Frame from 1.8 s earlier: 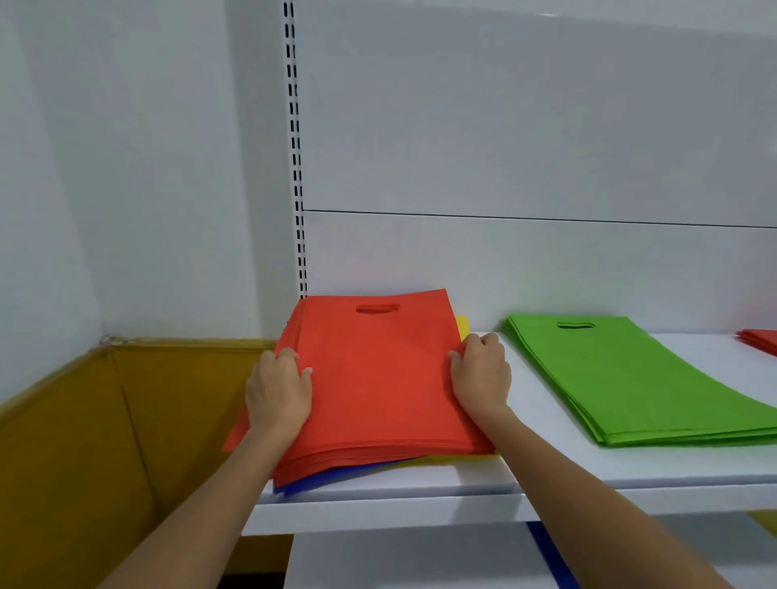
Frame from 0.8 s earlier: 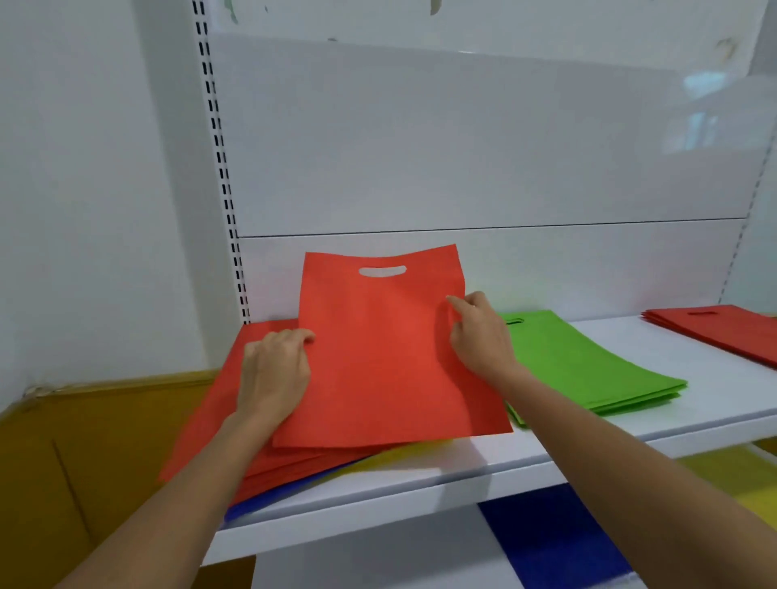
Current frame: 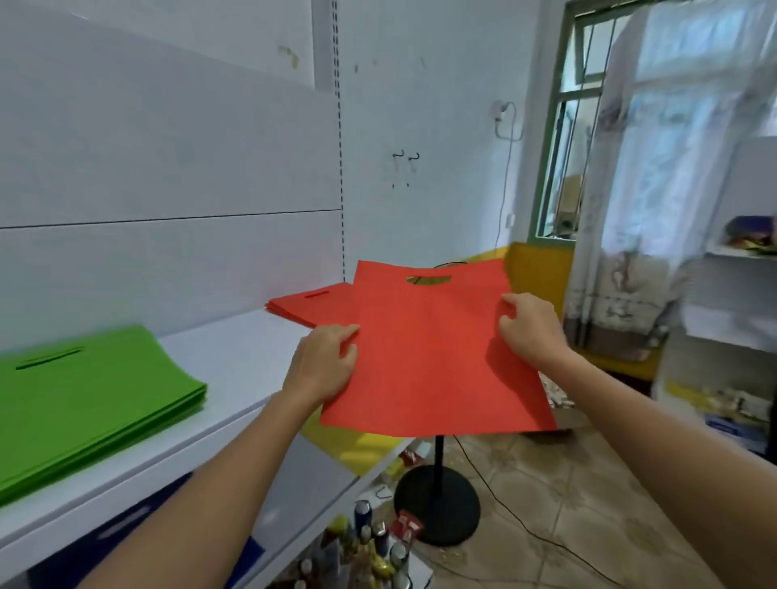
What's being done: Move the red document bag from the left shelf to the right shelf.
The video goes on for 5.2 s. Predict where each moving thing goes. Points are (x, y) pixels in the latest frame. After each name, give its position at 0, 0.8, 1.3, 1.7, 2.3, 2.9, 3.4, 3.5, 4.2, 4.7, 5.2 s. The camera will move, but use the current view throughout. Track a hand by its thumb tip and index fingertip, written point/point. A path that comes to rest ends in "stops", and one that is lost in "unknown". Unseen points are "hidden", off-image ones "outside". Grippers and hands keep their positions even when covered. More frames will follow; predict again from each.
red document bag: (433, 349) (471, 282) (369, 262) (331, 302) (329, 326) (321, 309) stops
left hand: (350, 342)/(356, 322) (434, 268)/(434, 258) (356, 259)/(349, 250) (327, 293)/(318, 287) (327, 313)/(314, 308) (296, 381)/(268, 372) outside outside unknown
right hand: (507, 316)/(504, 295) (522, 251)/(518, 248) (423, 227)/(415, 229) (380, 269)/(377, 271) (379, 294)/(372, 296) (313, 300)/(287, 289) (112, 419)/(25, 404) (14, 449)/outside outside outside outside

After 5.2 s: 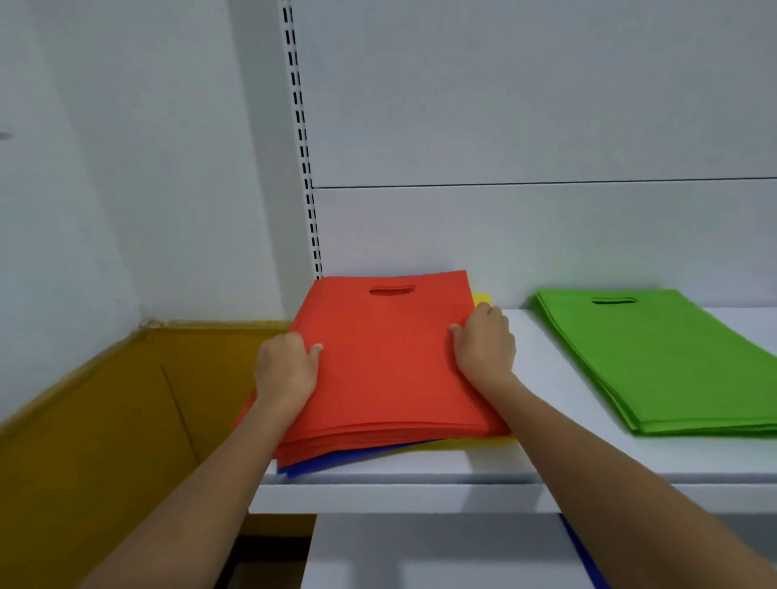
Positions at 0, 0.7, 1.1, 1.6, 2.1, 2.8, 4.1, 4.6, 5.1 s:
red document bag: (386, 352) (389, 348) (387, 347) (528, 325) outside outside outside outside outside
left hand: (315, 342)/(293, 344) (305, 335)/(297, 336) (307, 326)/(297, 320) (450, 295)/(451, 281) outside outside outside outside outside
right hand: (456, 323)/(478, 317) (460, 316)/(472, 314) (458, 315)/(469, 282) (646, 285)/(653, 289) unknown

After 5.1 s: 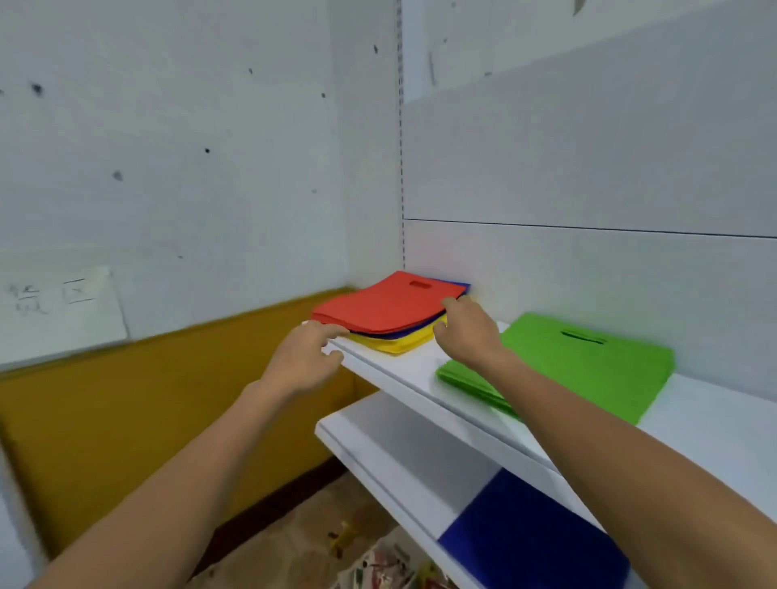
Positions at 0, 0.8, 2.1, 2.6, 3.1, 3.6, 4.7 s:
red document bag: (388, 302) (388, 302) (405, 317) (396, 318) (389, 316) (385, 314) hidden
left hand: (336, 348)/(348, 328) (322, 289)/(332, 278) (355, 284)/(355, 283) (346, 287)/(351, 290) (349, 295)/(350, 291) (349, 292)/(355, 289) outside
right hand: (444, 319)/(446, 309) (388, 277)/(394, 270) (427, 294)/(437, 298) (420, 310)/(421, 309) (411, 306)/(413, 302) (410, 302)/(422, 273) unknown

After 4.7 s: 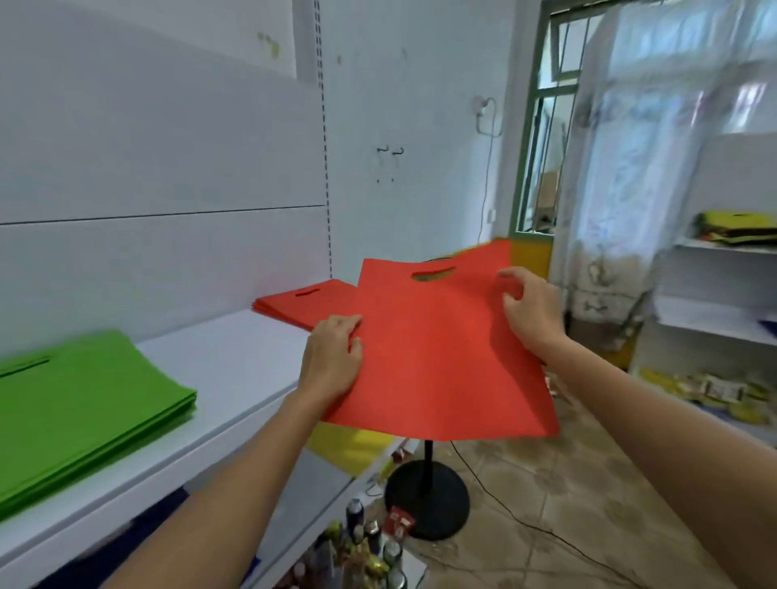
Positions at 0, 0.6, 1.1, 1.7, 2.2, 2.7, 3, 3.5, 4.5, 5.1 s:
red document bag: (437, 349) (507, 300) (421, 274) (327, 313) (318, 326) (286, 309) stops
left hand: (351, 335)/(354, 311) (454, 286)/(456, 270) (389, 262)/(383, 255) (338, 305)/(310, 299) (325, 309)/(304, 305) (236, 350)/(220, 335) (10, 480)/outside unknown
right hand: (508, 294)/(498, 273) (567, 263)/(558, 256) (460, 236)/(453, 233) (366, 274)/(361, 271) (361, 292)/(362, 294) (289, 284)/(272, 276) (109, 348)/(67, 329) outside outside outside

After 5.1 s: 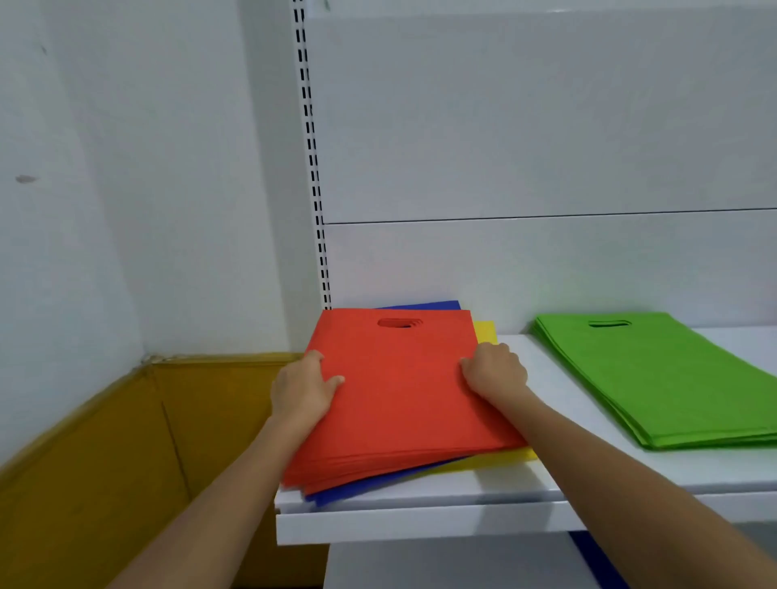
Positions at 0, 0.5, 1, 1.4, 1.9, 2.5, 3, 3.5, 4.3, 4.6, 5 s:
red document bag: (396, 380) (400, 374) (399, 381) (398, 381) (396, 381) (398, 380) (428, 393) outside outside outside outside
left hand: (340, 374)/(318, 354) (338, 372)/(310, 364) (328, 374)/(310, 366) (326, 372)/(310, 377) (329, 371)/(326, 375) (333, 381)/(307, 359) (348, 363)/(351, 353) (657, 344)/(656, 323) outside outside outside
right hand: (465, 356)/(483, 352) (473, 354)/(488, 354) (474, 357)/(481, 355) (475, 356)/(478, 356) (473, 354)/(478, 354) (474, 346)/(474, 317) (515, 343)/(496, 335) outside outside outside outside

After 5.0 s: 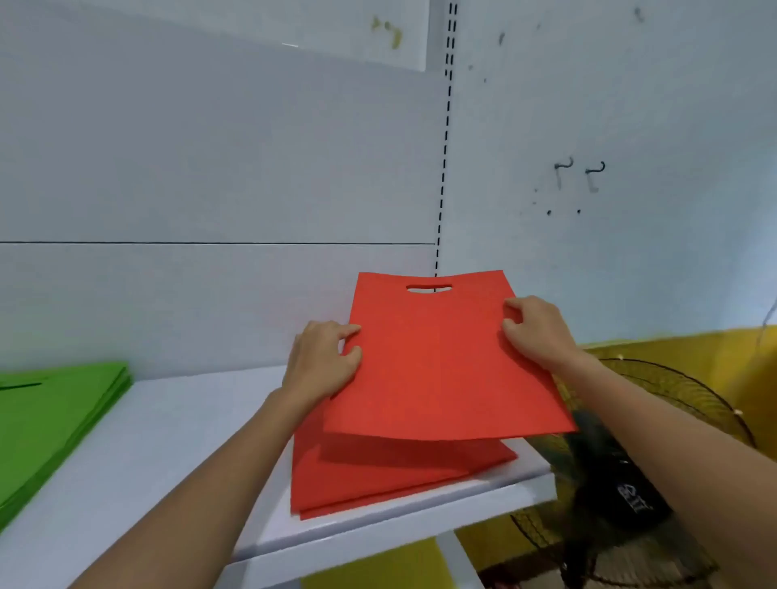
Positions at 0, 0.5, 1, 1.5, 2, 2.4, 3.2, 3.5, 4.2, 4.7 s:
red document bag: (437, 357) (371, 415) (368, 394) stops
left hand: (359, 346)/(361, 325) (327, 432)/(306, 402) (260, 425)/(250, 403) unknown
right hand: (509, 320)/(509, 307) (435, 393)/(438, 394) (397, 353)/(391, 335) outside unknown

